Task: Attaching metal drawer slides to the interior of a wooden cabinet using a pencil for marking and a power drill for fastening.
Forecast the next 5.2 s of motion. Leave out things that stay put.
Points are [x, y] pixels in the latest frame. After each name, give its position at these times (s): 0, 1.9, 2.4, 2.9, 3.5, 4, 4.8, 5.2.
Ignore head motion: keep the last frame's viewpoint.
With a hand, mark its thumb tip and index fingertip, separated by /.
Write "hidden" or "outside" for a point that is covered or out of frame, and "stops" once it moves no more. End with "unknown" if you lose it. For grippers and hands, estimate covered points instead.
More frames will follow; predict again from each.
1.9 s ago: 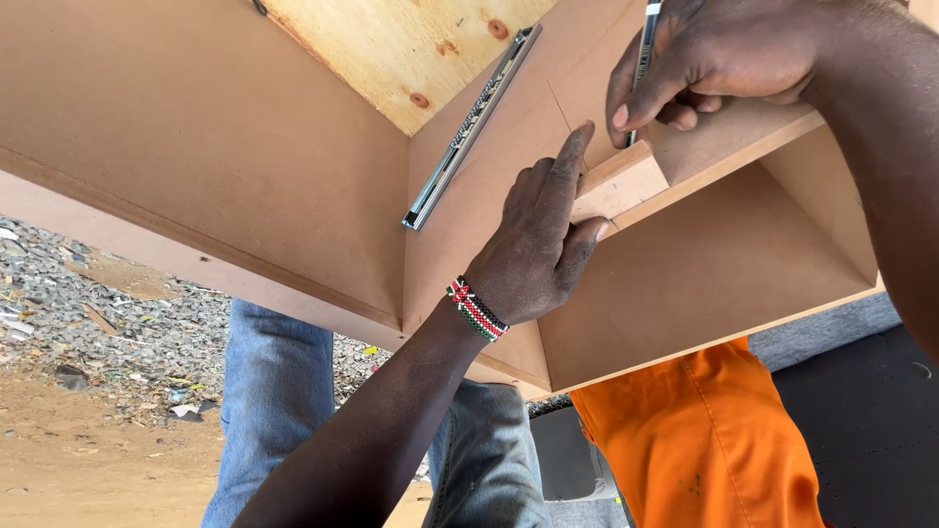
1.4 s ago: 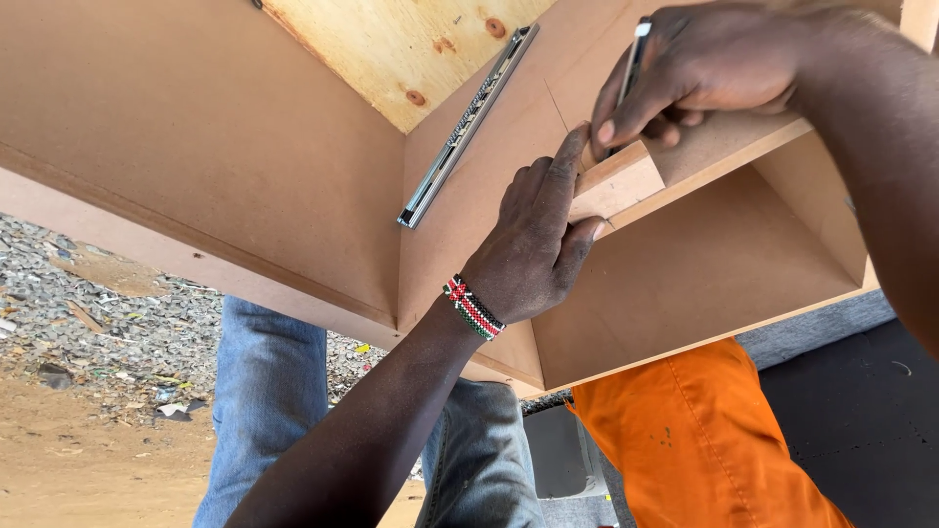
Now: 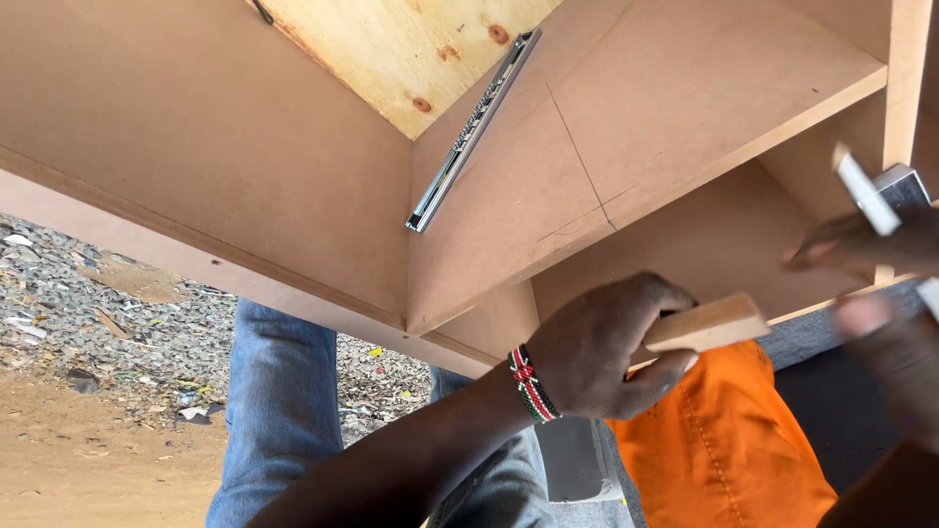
small wooden block: [701, 329] [900, 279] stops
metal drawer slide: [472, 131] [480, 118] [487, 111] [526, 114] [570, 111] [555, 128] [539, 167] [507, 116]
orange cordless drill: hidden [554, 253] [554, 253] [554, 253] [553, 254] [625, 311] [647, 224] [582, 95]
left hand: [690, 358]/[685, 310] [446, 186]/[423, 171] [460, 178]/[441, 166] [524, 148]/[497, 104] [567, 117]/[564, 102] [534, 126]/[543, 106] [511, 172]/[514, 136] [503, 132]/[443, 82]
right hand: [848, 298]/[793, 260] outside unknown

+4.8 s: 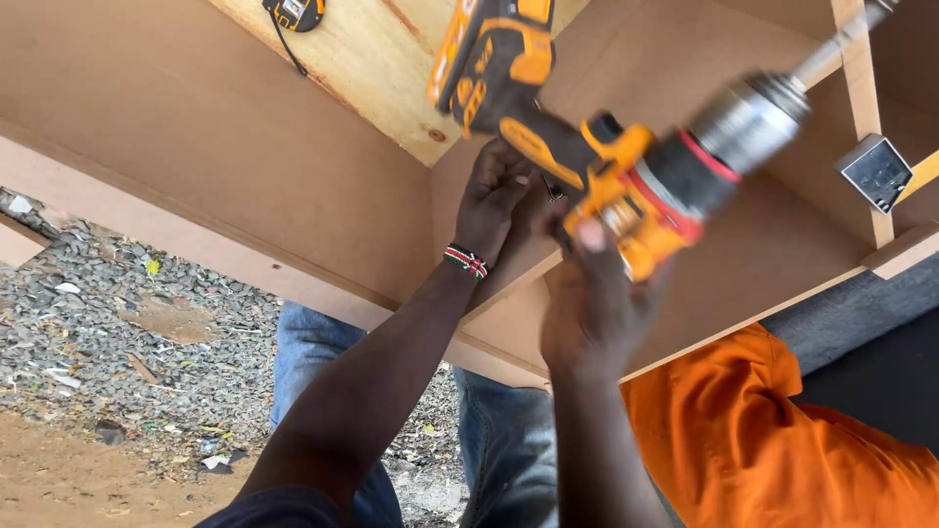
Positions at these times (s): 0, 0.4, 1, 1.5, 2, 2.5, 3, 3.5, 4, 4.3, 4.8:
metal drawer slide: [546, 169] [515, 121] [530, 120] [538, 119] [569, 122] [584, 114] [575, 115] [567, 130] [570, 119] [564, 117] [576, 121]
orange cordless drill: [646, 198] [578, 96] [550, 106] [433, 67] [423, 91] [446, 89] [442, 94] [453, 107] [457, 116] [460, 114] [472, 113]
left hand: [520, 183]/[520, 151] [510, 145]/[454, 107] [548, 135]/[536, 57] [415, 86]/[411, 55] [412, 110]/[410, 80] [409, 97]/[432, 71] [438, 133]/[423, 79] [422, 126]/[430, 88] [424, 130]/[436, 99] [450, 145]/[444, 105] [490, 161]/[463, 106]
right hand: [585, 229]/[650, 190] [536, 95]/[576, 88] [529, 120]/[546, 106] [524, 201]/[547, 162] [606, 167]/[620, 141] [631, 184]/[661, 143] [619, 191]/[635, 139] [653, 177]/[620, 135] [638, 174]/[610, 134] [631, 164]/[603, 135] [675, 131]/[645, 118]

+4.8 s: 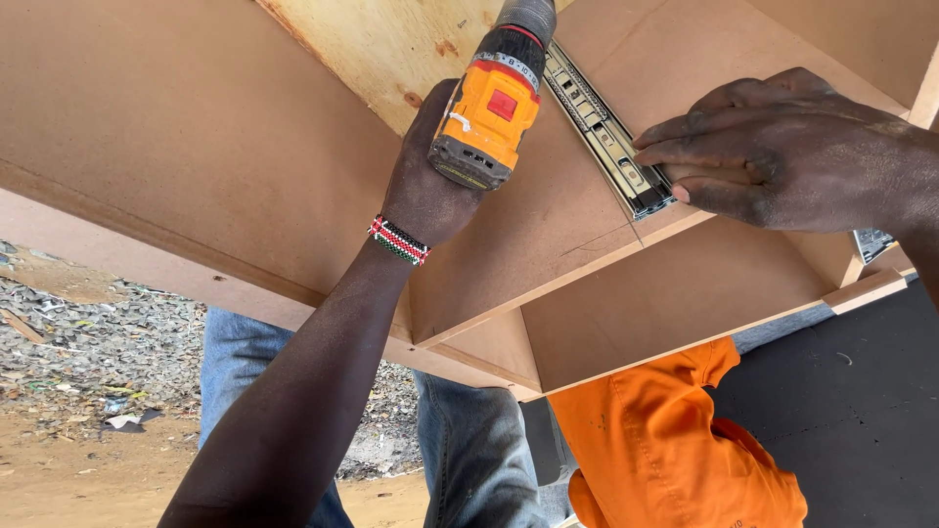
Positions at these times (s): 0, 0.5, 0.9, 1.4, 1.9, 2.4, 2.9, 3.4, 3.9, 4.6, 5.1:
orange cordless drill: [494, 106] [505, 103] [509, 103] [510, 109] [517, 112] [526, 119] [531, 115] [494, 78] [521, 95] [537, 108] [541, 106]
left hand: [504, 164]/[482, 93] [517, 161]/[492, 91] [523, 159]/[499, 95] [511, 154]/[495, 97] [508, 153]/[501, 98] [510, 160]/[507, 115] [506, 157]/[514, 114] [513, 150]/[488, 163] [526, 164]/[510, 172] [535, 175]/[523, 177] [540, 173]/[534, 173]
right hand: [719, 165]/[683, 141] [686, 186]/[652, 157] [726, 119]/[664, 144] [698, 181]/[662, 156] [680, 194]/[641, 162] [683, 186]/[644, 156] [679, 195]/[640, 165] [684, 200]/[646, 172] [690, 208]/[656, 151] [686, 212]/[659, 148] [684, 214]/[656, 148]

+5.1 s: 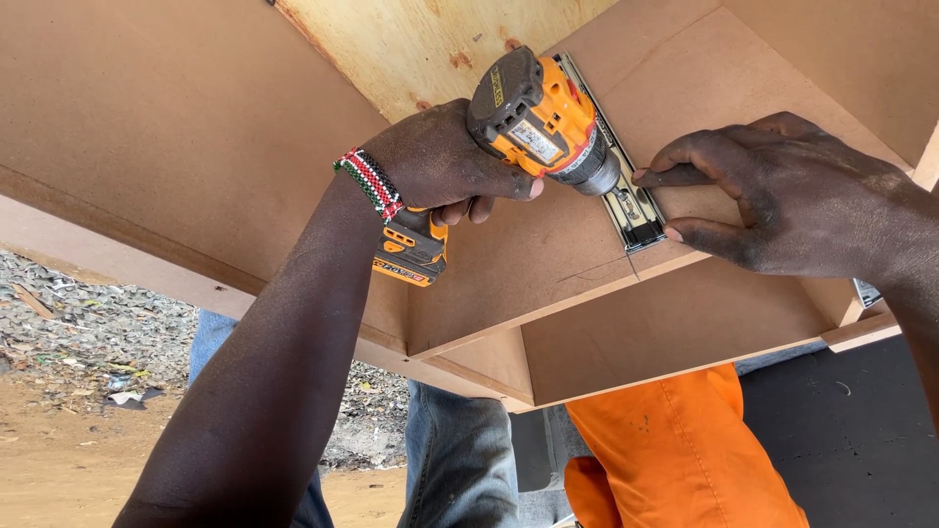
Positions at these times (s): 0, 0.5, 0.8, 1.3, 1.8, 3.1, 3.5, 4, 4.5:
metal drawer slide: [612, 158] [616, 161] [620, 163] [634, 196] [636, 202] [634, 206] [632, 207] [632, 207] [650, 179]
orange cordless drill: [541, 120] [547, 121] [553, 114] [569, 103] [577, 108] [583, 116] [579, 114] [576, 116] [563, 113]
left hand: [536, 188]/[532, 186] [541, 191]/[528, 191] [545, 187]/[531, 186] [551, 179]/[524, 176] [552, 180]/[527, 172] [556, 186]/[534, 174] [557, 186]/[538, 174] [554, 185]/[527, 176] [541, 183]/[500, 182]

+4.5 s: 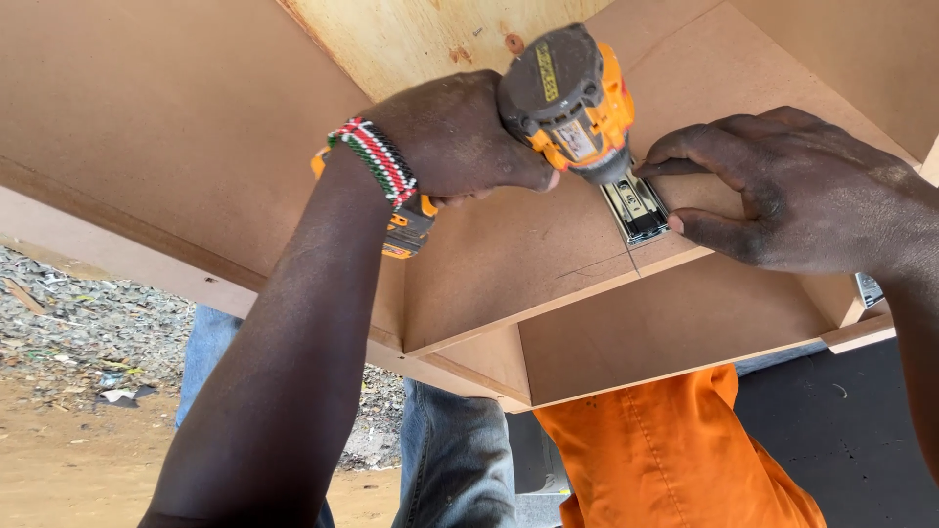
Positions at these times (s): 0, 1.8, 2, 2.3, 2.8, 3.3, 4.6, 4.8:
orange cordless drill: [569, 106] [198, 517] outside outside outside [461, 441] outside [377, 525]
right hand: [681, 223]/[652, 159] outside/[116, 512] outside outside outside/[459, 514] [481, 427]/[520, 358] [405, 519]/[440, 492] [401, 474]/[438, 416]

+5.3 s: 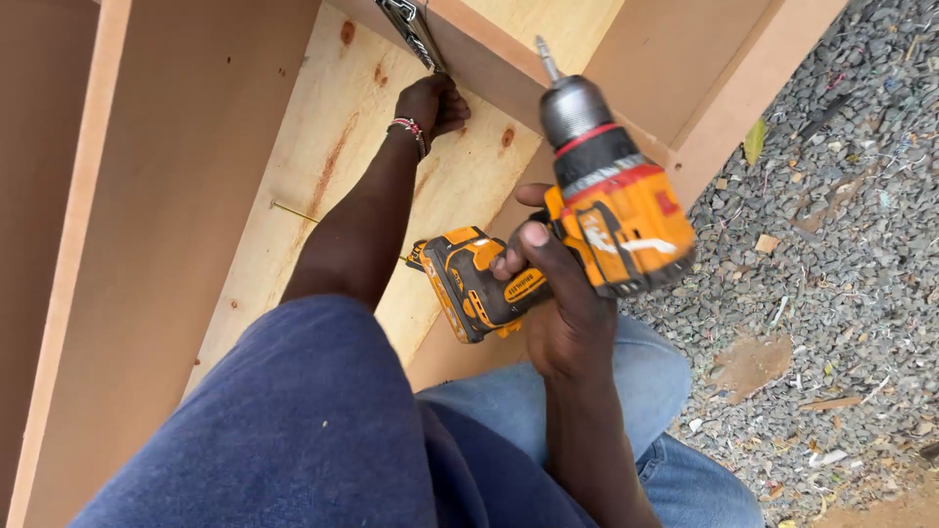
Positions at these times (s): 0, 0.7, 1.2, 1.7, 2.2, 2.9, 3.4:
metal drawer slide: [412, 29] [412, 29] [416, 28] [419, 26] [422, 25] [420, 38] [408, 69]
orange cordless drill: [616, 220] [580, 228] [571, 242] [626, 249] [652, 254] [652, 242] [654, 240]
small dark screw: hidden hidden hidden [538, 40] [597, 25] [591, 15] [594, 18]
left hand: [450, 90]/[445, 98] [449, 67]/[455, 78] [455, 61]/[449, 84] [449, 58]/[447, 80] [443, 50]/[404, 25] [438, 42]/[394, 13] [404, 27]/outside
right hand: [532, 230]/[527, 197] [501, 258]/[491, 228] [494, 263]/[492, 218] [536, 251]/[528, 212] [559, 242]/[551, 205] [558, 236]/[549, 199] [562, 235]/[551, 199]

